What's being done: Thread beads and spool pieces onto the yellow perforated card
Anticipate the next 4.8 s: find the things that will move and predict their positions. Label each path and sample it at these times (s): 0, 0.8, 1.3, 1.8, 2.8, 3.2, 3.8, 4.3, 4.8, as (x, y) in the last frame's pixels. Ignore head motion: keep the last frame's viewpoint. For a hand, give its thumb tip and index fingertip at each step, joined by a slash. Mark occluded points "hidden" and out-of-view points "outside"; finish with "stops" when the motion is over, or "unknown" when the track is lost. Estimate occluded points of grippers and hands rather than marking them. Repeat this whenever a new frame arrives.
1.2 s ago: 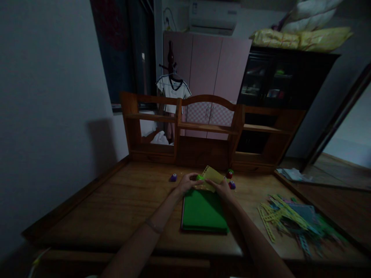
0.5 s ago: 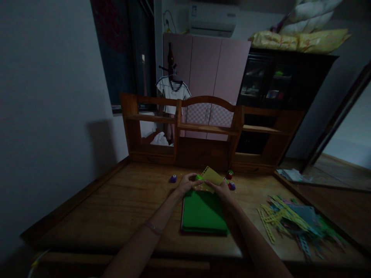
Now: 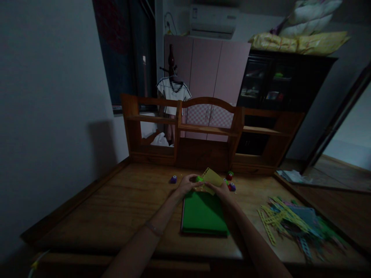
yellow perforated card: (210, 180) (211, 178) (211, 176) (211, 175) (211, 175) (213, 173) stops
green craft punch: (199, 179) (198, 179) (191, 171) (191, 171) (184, 172) (184, 172) (182, 170) (179, 168) (189, 171)
left hand: (203, 184)/(201, 178) (203, 182)/(200, 176) (194, 173)/(194, 170) (187, 168)/(192, 171) (180, 167)/(188, 175) (181, 167)/(187, 178) unknown

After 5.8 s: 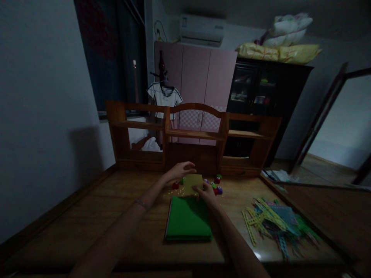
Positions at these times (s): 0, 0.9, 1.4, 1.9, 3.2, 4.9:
yellow perforated card: (193, 185) (193, 172) (193, 173) (193, 175) (190, 172) hidden
left hand: (193, 170)/(194, 169) (189, 174)/(191, 178) stops

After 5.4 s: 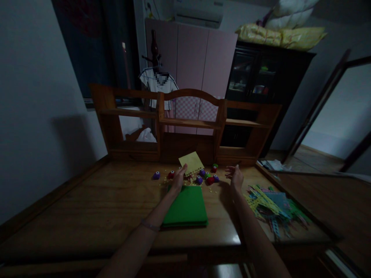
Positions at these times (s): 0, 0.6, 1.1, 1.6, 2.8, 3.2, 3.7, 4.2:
yellow perforated card: (191, 163) (191, 163) (184, 164) (189, 164) (196, 166) stops
purple craft punch: (216, 178) (217, 178) (224, 167) (214, 167) (205, 173) stops
left hand: (187, 165)/(192, 167) (186, 164)/(190, 168) (192, 167)/(191, 165) (192, 168)/(191, 166) (197, 172)/(196, 170) stops
right hand: (238, 166)/(229, 168) (216, 180)/(213, 175) (220, 168)/(221, 167) (217, 168)/(214, 163) (207, 175)/(206, 172) stops

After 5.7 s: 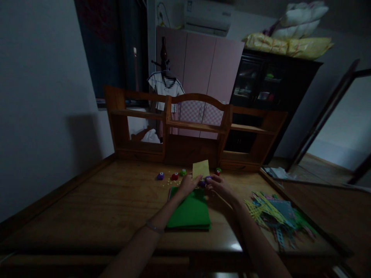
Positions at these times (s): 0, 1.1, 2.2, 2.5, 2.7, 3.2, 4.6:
right hand: (209, 180)/(208, 179) (211, 178)/(208, 179) (210, 178)/(208, 178) (211, 178)/(208, 179) (210, 178)/(208, 178) (210, 178)/(208, 180) (215, 172)/(211, 169)

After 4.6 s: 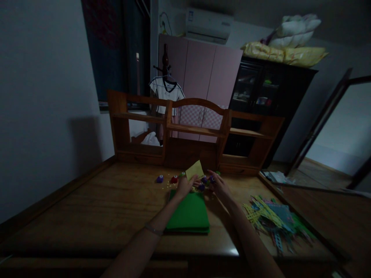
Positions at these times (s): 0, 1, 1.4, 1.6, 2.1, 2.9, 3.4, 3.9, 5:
yellow perforated card: (195, 171) (197, 172) (201, 169) (201, 168) (197, 168) (198, 170) (201, 171) (203, 171) (205, 171)
purple craft punch: (212, 178) (215, 177) (217, 176) (218, 177) (215, 177) (206, 183) (204, 185) stops
right hand: (215, 175)/(210, 172) (218, 174)/(210, 176) (223, 172)/(216, 177) (225, 171)/(217, 177) (222, 172)/(212, 178) (207, 178)/(204, 185) (205, 179)/(202, 186) stops

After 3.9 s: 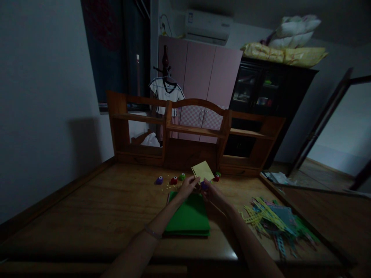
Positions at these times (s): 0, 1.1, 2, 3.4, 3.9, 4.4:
purple craft punch: (203, 186) (202, 187) (201, 186) (205, 183) (208, 182) (210, 180)
right hand: (205, 181)/(202, 187) (203, 181)/(201, 189) (203, 181)/(201, 189) (207, 179)/(203, 184) (211, 177)/(205, 177) (214, 176)/(206, 176)

